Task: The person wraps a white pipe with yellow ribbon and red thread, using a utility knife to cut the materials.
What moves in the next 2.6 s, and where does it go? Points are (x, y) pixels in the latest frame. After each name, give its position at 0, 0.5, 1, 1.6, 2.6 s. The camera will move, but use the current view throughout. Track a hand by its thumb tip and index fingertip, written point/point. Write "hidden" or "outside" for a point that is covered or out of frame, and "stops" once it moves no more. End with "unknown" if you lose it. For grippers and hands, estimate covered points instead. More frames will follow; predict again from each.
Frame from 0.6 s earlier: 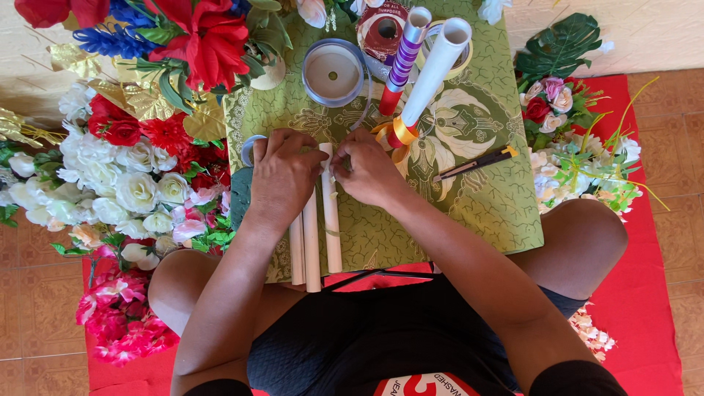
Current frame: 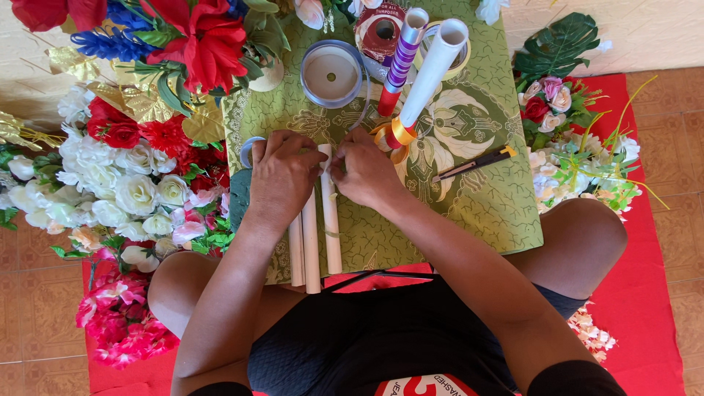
pale yellow tape roll: (447, 49) (447, 49) (447, 49) (447, 49) (472, 25)
left hand: (316, 172)/(321, 162) (317, 172)/(322, 162) (317, 172)/(322, 162) (323, 155)/(324, 140) (337, 149)/(333, 135)
right hand: (332, 171)/(335, 170) (332, 169)/(335, 168) (342, 167)/(341, 160) (483, 95)/(480, 94) (478, 64)/(471, 47)

